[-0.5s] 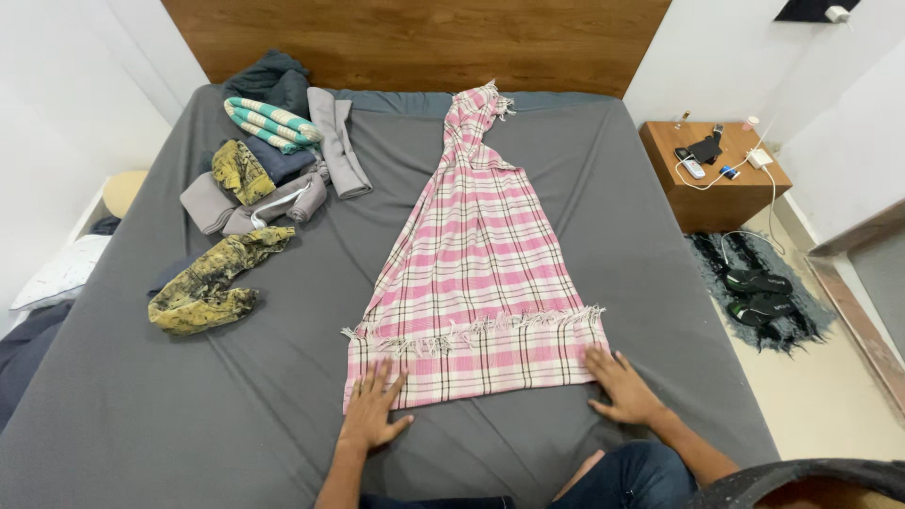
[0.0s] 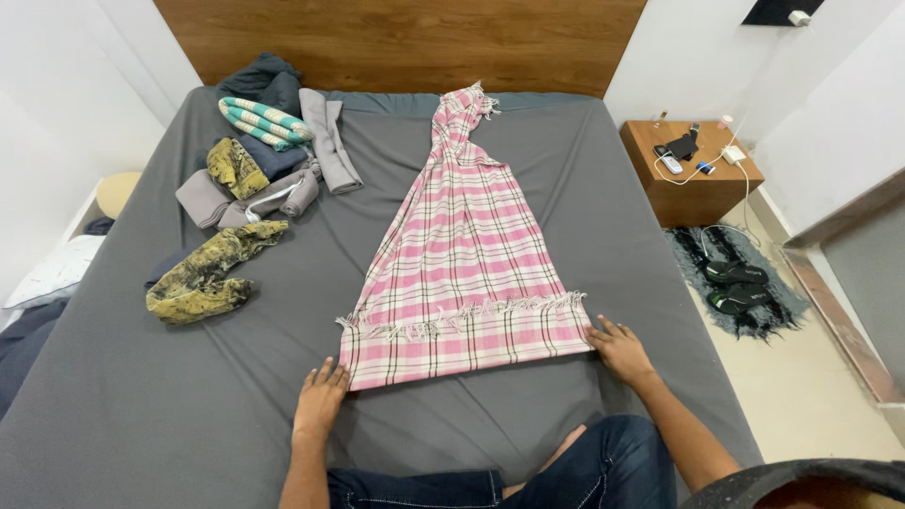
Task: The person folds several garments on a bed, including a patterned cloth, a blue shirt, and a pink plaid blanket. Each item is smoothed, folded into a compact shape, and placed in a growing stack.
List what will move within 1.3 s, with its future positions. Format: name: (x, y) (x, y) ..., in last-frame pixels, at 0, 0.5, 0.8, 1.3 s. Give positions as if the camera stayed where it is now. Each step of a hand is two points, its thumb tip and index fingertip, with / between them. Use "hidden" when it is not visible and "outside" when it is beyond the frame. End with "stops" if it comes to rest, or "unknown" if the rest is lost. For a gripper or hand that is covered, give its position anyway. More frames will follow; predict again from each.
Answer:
left hand: (336, 389)/(344, 370) (345, 349)/(343, 352) (346, 336)/(343, 343) (374, 372)/(372, 336)
right hand: (599, 348)/(583, 333) (594, 315)/(585, 314) (596, 305)/(591, 304) (560, 344)/(552, 303)

